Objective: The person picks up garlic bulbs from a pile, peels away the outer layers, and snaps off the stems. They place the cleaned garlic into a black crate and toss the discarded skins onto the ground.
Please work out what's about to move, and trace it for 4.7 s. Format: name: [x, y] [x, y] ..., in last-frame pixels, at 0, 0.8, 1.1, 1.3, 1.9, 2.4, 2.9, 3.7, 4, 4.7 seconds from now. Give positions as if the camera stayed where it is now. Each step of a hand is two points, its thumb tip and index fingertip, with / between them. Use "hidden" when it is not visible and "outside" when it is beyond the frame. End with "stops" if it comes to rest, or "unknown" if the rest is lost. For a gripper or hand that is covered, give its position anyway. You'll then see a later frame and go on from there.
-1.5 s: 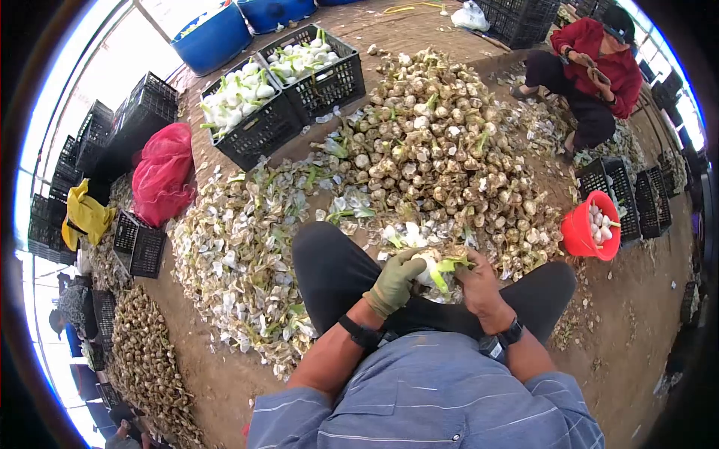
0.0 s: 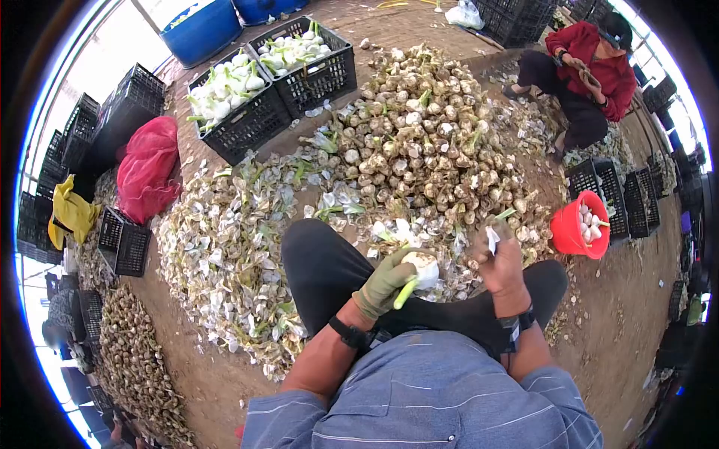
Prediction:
white garlic bulb with green stem: [422, 271] [422, 276] [420, 274] [426, 279] [436, 275] [429, 264] [414, 257] [410, 256] [409, 259] [405, 268]
left hand: [416, 266]/[432, 254] [419, 258]/[423, 270] [413, 250]/[425, 272] [418, 250]/[427, 265] [426, 266]/[435, 262] [421, 255]/[426, 254] [416, 272]/[407, 242] [414, 266]/[406, 236] [416, 267]/[406, 238] [392, 260]/[413, 245]
right hand: [496, 231]/[486, 214] [435, 274]/[436, 264] [449, 260]/[448, 254] [431, 287]/[431, 268] [453, 253]/[446, 255] [445, 261]/[439, 241] [442, 248]/[437, 244] [430, 259]/[427, 256] [432, 262]/[432, 257] [445, 261]/[438, 261]

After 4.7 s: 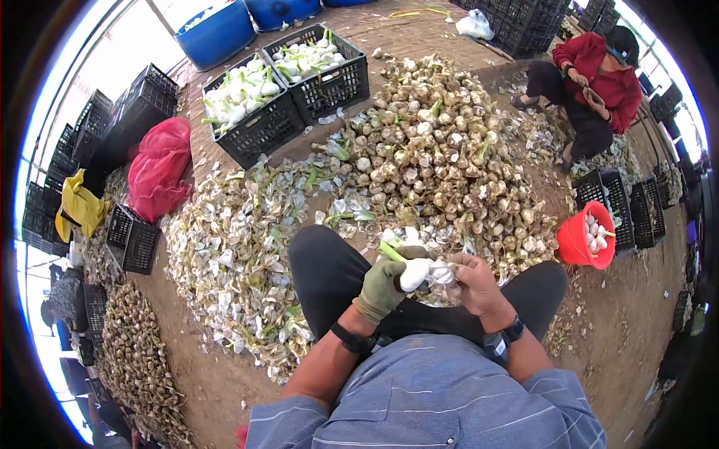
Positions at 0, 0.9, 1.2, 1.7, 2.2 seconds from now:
white garlic bulb with green stem: [415, 273] [421, 263] [396, 231] [254, 99] [269, 85]
left hand: [402, 265]/[423, 250] [413, 252]/[417, 243] [394, 232]/[393, 214] [263, 101]/[249, 95] [236, 83]/[231, 78]
right hand: [454, 266]/[446, 267] [427, 280]/[431, 243] [394, 254]/[399, 209] [430, 262]/[433, 255] [439, 262]/[442, 259]

